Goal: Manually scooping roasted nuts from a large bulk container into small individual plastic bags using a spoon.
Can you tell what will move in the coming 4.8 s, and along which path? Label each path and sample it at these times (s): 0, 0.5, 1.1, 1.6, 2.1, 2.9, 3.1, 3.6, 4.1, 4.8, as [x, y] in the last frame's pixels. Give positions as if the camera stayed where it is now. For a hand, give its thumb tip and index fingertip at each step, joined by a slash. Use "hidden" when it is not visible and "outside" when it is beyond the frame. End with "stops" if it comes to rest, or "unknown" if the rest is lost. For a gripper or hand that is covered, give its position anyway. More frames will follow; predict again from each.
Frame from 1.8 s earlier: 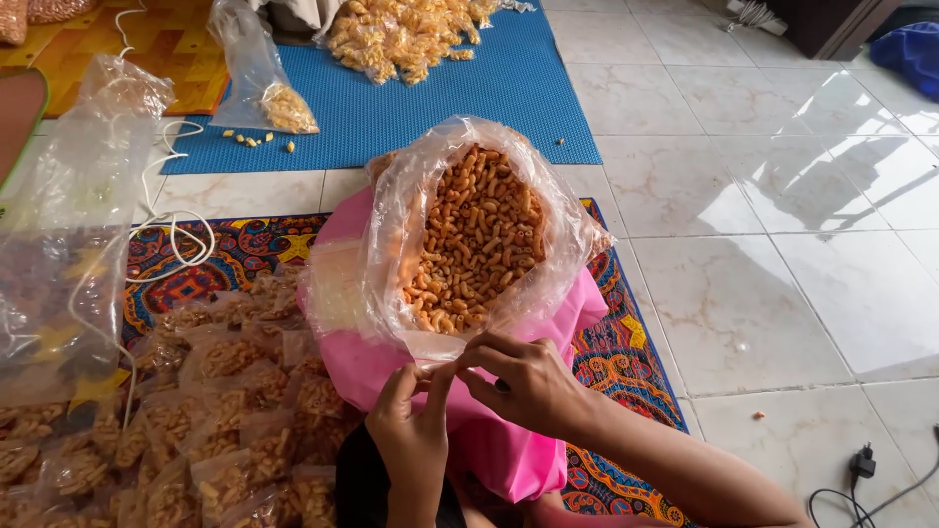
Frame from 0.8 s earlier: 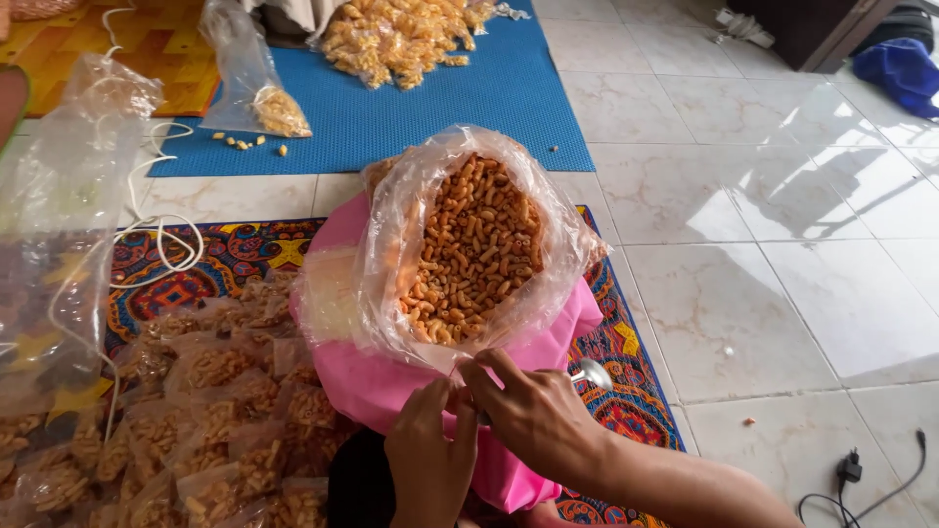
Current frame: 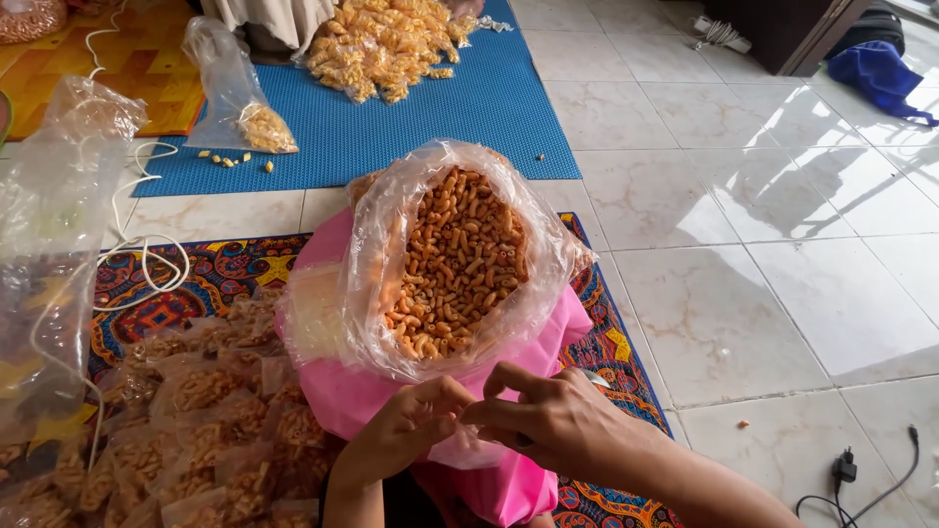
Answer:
metal spoon: [593, 378] [557, 324] [517, 263] [472, 206] [465, 264] [478, 250] [457, 215] [441, 273] [508, 276] [486, 288]
small clear zip bag: [467, 443] [478, 446] [450, 387] [445, 432] [451, 435] [458, 431] [462, 432] [457, 431] stops
left hand: [455, 423]/[473, 415] [457, 412]/[495, 409] [419, 371]/[451, 352] [419, 412]/[454, 397] [433, 418]/[461, 401] [440, 421]/[470, 412] [444, 417]/[473, 407] [438, 406]/[471, 407] stops
right hand: [487, 428]/[471, 417] [496, 426]/[470, 427] [538, 262]/[506, 247] [480, 236]/[465, 222] [476, 303]/[465, 289] [497, 276]/[488, 269] [471, 244]/[458, 237] [457, 328]/[446, 309] [548, 272]/[530, 272] [546, 271]/[529, 278]

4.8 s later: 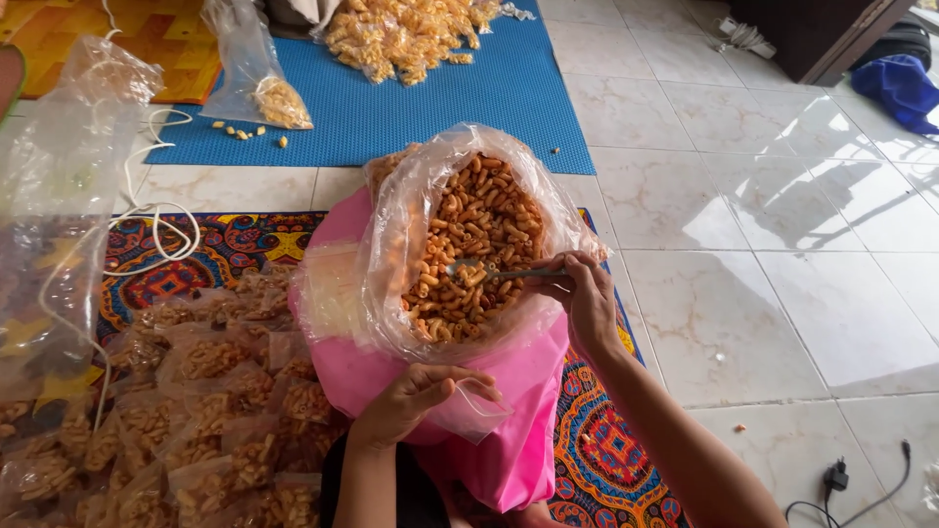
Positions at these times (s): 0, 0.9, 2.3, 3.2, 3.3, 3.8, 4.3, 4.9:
metal spoon: [508, 273] [514, 260] [551, 242] [550, 243] [566, 240] [511, 268] [536, 253] [547, 233]
small clear zip bag: [469, 411] [472, 402] [468, 303] [458, 298] [443, 303] [409, 308] [435, 304] [465, 296]
left hand: [455, 386]/[486, 385] [445, 359]/[474, 354] [445, 271]/[462, 276] [441, 275]/[457, 253] [429, 282]/[439, 254] [385, 297]/[401, 268] [411, 274]/[430, 253] [440, 263]/[459, 260]
right hand: [570, 260]/[552, 266] [595, 245]/[572, 253] [644, 239]/[608, 243] [657, 234]/[618, 237] [649, 234]/[610, 234] [552, 263]/[540, 265] [609, 237]/[582, 237] [647, 200]/[621, 198]

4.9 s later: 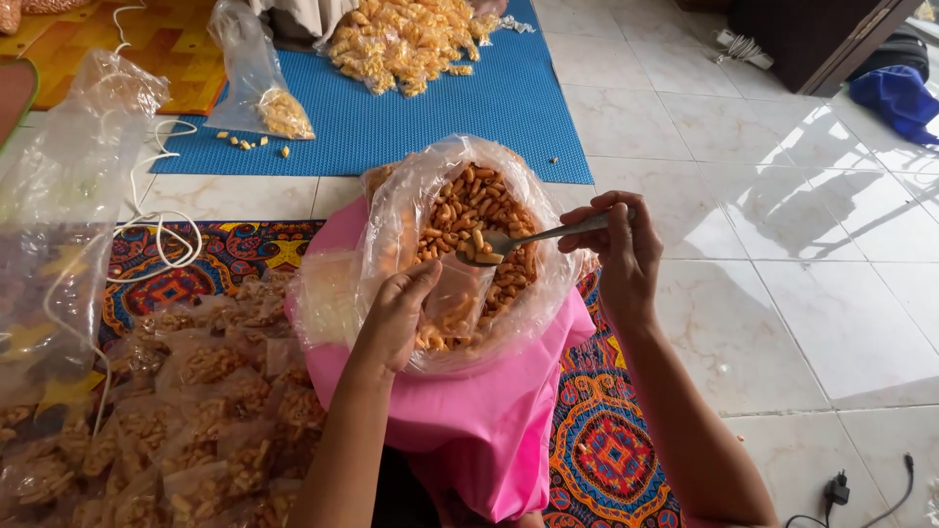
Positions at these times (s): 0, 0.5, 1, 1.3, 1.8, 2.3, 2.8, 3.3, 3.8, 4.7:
metal spoon: [531, 238] [520, 240] [529, 265] [532, 270] [527, 269] [496, 269] [535, 245] [540, 247] [539, 239] [550, 258]
small clear zip bag: [453, 299] [463, 302] [474, 313] [472, 316] [404, 302] [402, 300] [439, 299] [460, 302] [466, 305] [430, 333]
left hand: [429, 267]/[448, 265] [439, 269]/[458, 266] [457, 282]/[480, 279] [463, 278]/[489, 278] [372, 280]/[392, 252] [372, 278]/[392, 251] [422, 270]/[443, 255] [446, 271]/[464, 265] [445, 275]/[462, 270] [398, 317]/[423, 294]
right hand: [624, 206]/[600, 204] [594, 213]/[567, 218] [610, 241]/[580, 248] [611, 242]/[578, 246] [564, 246]/[546, 258] [550, 255]/[531, 264] [626, 229]/[604, 236] [618, 221]/[594, 229] [623, 222]/[595, 226] [614, 227]/[597, 231]

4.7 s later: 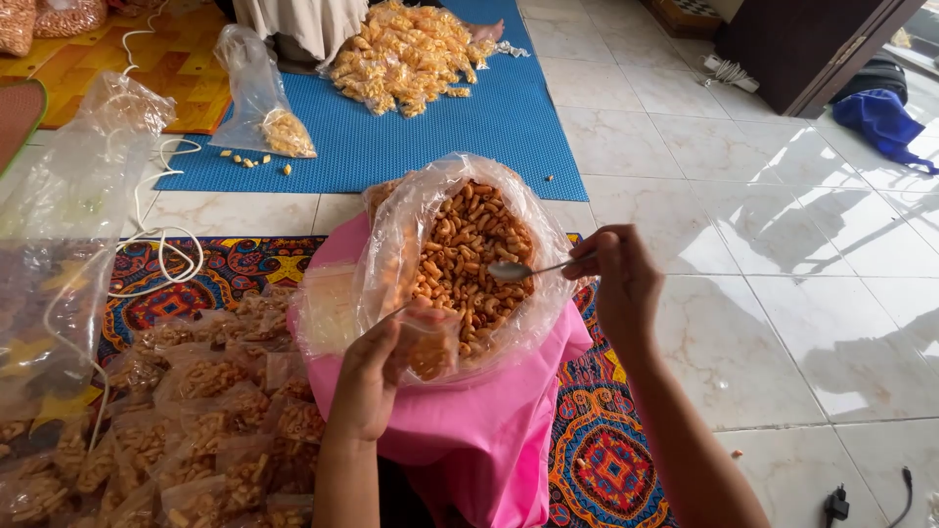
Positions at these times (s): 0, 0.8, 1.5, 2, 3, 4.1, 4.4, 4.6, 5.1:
metal spoon: [546, 268] [512, 259] [528, 267] [526, 275] [507, 286] [543, 247] [533, 254] [532, 251] [536, 265]
small clear zip bag: [428, 343] [439, 338] [462, 316] [465, 324] [403, 325] [460, 309] [463, 309] [460, 311] [464, 317]
left hand: [396, 327]/[422, 304] [415, 313]/[433, 293] [439, 288]/[455, 278] [456, 281]/[479, 266] [371, 305]/[397, 279] [438, 277]/[460, 260] [438, 285]/[453, 272] [439, 283]/[455, 271] [446, 289]/[466, 268]
right hand: [608, 238]/[592, 242] [568, 253]/[548, 256] [604, 243]/[575, 249] [594, 250]/[564, 253] [552, 269]/[539, 276] [640, 239]/[612, 237] [622, 247]/[591, 248] [633, 248]/[597, 249] [627, 254]/[592, 259]

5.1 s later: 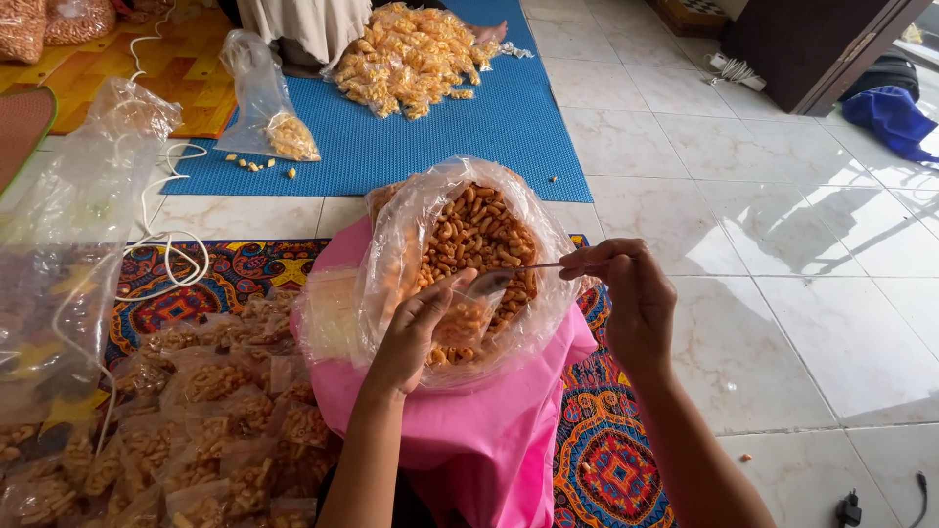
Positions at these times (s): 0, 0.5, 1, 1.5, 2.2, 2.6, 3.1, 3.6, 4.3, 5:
metal spoon: [534, 265] [545, 285] [508, 268] [544, 257] [535, 278] [530, 289] [533, 281] [526, 294] hidden hidden
small clear zip bag: [464, 318] [418, 304] [396, 308] [436, 318] [457, 325] [465, 330] [463, 333] [466, 340] [468, 338] [465, 349]
left hand: [445, 291]/[466, 269] [386, 285]/[407, 256] [360, 285]/[382, 258] [414, 294]/[429, 268] [438, 293]/[456, 277] [444, 296]/[466, 282] [438, 305]/[459, 298] [443, 311]/[458, 297] [446, 311]/[475, 308] [491, 340]/[486, 328]
right hand: [625, 254]/[590, 260] [582, 254]/[565, 262] [550, 262]/[531, 268] [634, 244]/[608, 244] [602, 272]/[573, 271] [607, 281]/[573, 279] [637, 276]/[600, 274] [609, 278]/[577, 281] [495, 328]/[492, 310] [489, 335]/[491, 336]

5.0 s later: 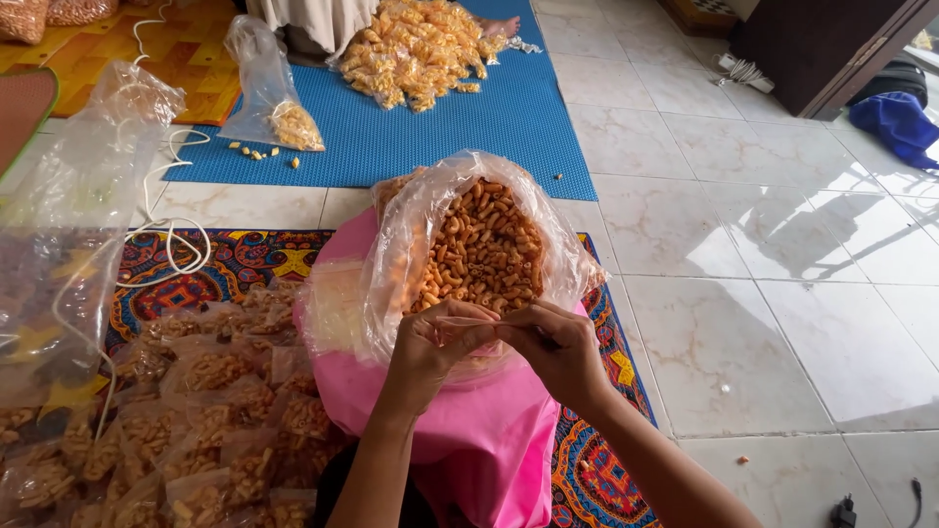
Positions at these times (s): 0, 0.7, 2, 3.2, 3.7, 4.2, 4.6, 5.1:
metal spoon: hidden hidden hidden [522, 223] [494, 259] [512, 275] [514, 253] [491, 277]
small clear zip bag: [475, 342] [457, 388] [249, 480] hidden hidden hidden hidden hidden
small clear zip bag: hidden hidden hidden [338, 292] [303, 310] [340, 348] [347, 341] [346, 341]
left hand: [502, 333]/[497, 321] [452, 389]/[449, 384] [215, 454]/[239, 458] [344, 307]/[334, 316] [292, 318]/[278, 296] [329, 356]/[348, 347] [346, 345]/[355, 342] [345, 344]/[354, 342]
right hand: [499, 329]/[502, 329] [498, 387]/[489, 386] [525, 365]/[529, 362] [555, 250]/[536, 243] [517, 297]/[503, 297] [507, 292]/[501, 290] [552, 264]/[548, 253] [559, 250]/[548, 262]

